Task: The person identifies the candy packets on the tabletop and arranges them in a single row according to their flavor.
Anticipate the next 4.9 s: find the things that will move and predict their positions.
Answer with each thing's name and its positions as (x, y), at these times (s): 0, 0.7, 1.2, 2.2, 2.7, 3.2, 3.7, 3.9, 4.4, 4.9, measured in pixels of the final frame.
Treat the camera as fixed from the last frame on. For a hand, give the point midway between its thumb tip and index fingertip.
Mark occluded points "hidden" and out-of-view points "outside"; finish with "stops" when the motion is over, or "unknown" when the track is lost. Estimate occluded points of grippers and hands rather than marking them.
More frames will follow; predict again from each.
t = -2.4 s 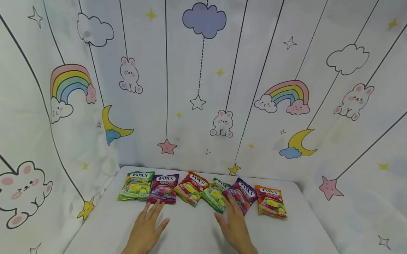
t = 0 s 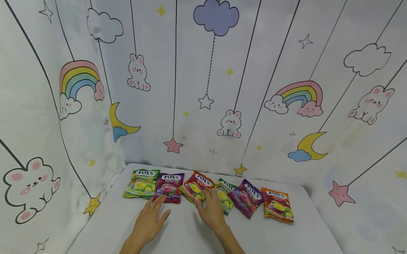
right hand: (199, 196) (193, 196) (187, 195) (178, 190) (179, 184) (181, 184) stops

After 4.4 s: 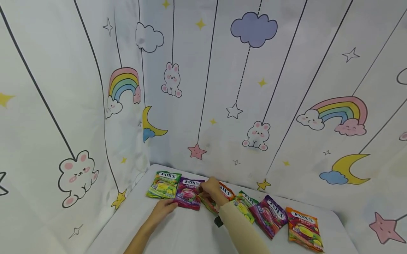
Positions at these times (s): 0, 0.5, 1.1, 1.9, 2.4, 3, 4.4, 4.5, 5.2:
purple Fox's berries candy packet: (189, 193) (190, 192) (189, 191) (186, 188) (184, 186) (181, 188) (172, 194) (171, 195) (166, 199)
left hand: (177, 203) (178, 202) (176, 202) (171, 197) (168, 196) (164, 195) (154, 200) (153, 201) (146, 206)
right hand: (204, 188) (203, 189) (202, 188) (198, 183) (197, 181) (194, 183) (187, 189) (187, 190) (182, 193)

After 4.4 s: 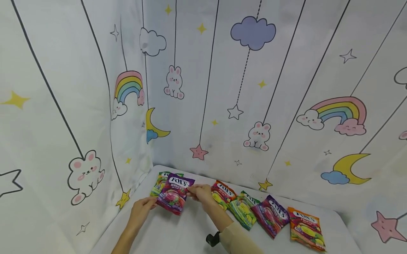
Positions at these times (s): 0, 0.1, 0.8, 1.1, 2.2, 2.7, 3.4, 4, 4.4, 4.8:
purple Fox's berries candy packet: (174, 193) (173, 194) (168, 198) (165, 200) (154, 213) (151, 218) (149, 223) (150, 221) stops
left hand: (157, 199) (155, 200) (149, 204) (144, 206) (133, 219) (131, 225) (129, 230) stops
right hand: (189, 189) (188, 189) (183, 192) (181, 194) (171, 206) (168, 211) (166, 216) (167, 216) (168, 217) (169, 218)

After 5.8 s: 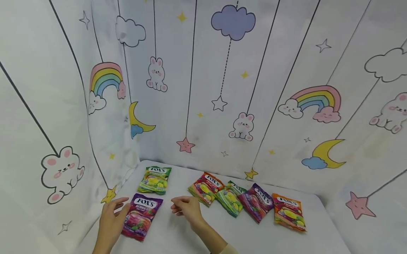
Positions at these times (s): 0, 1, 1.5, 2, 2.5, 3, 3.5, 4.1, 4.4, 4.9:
left hand: (128, 202) (176, 197) (195, 197) (211, 197) (220, 199) (226, 198) (233, 200) (240, 201) (242, 200) (245, 199)
right hand: (173, 201) (206, 196) (219, 197) (236, 201) (252, 205) (264, 210) (272, 210) (271, 210) (270, 211) (275, 212)

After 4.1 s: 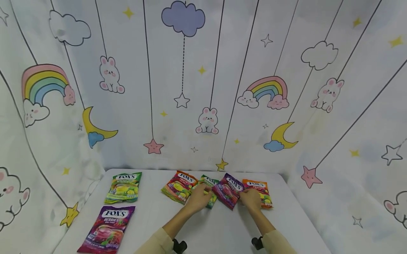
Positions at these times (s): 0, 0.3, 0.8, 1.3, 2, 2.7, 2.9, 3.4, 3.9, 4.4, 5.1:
purple Fox's berries candy packet: (228, 190) (229, 190) (229, 191) (229, 191) (229, 191) (229, 192) (228, 192) (227, 191) (224, 187) (220, 184) (214, 182)
left hand: (213, 192) (215, 192) (218, 190) (219, 189) (217, 188) (216, 188) (215, 189) (214, 187) (211, 183) (206, 180) (198, 180)
right hand: (242, 196) (242, 197) (246, 197) (247, 196) (247, 196) (244, 194) (244, 193) (243, 191) (240, 186) (236, 184) (229, 180)

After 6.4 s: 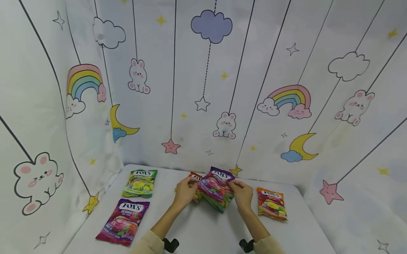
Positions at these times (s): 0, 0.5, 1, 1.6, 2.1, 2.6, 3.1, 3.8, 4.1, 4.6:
purple Fox's berries candy packet: (216, 184) (211, 184) (206, 184) (198, 185) (191, 187) (181, 193) (175, 199) (165, 209) (163, 213) (158, 219)
left hand: (199, 183) (195, 184) (189, 185) (182, 186) (173, 191) (162, 199) (155, 204) (145, 217) (142, 223) (137, 230)
right hand: (231, 183) (226, 182) (221, 182) (214, 182) (206, 184) (197, 189) (191, 193) (182, 202) (179, 206) (174, 211)

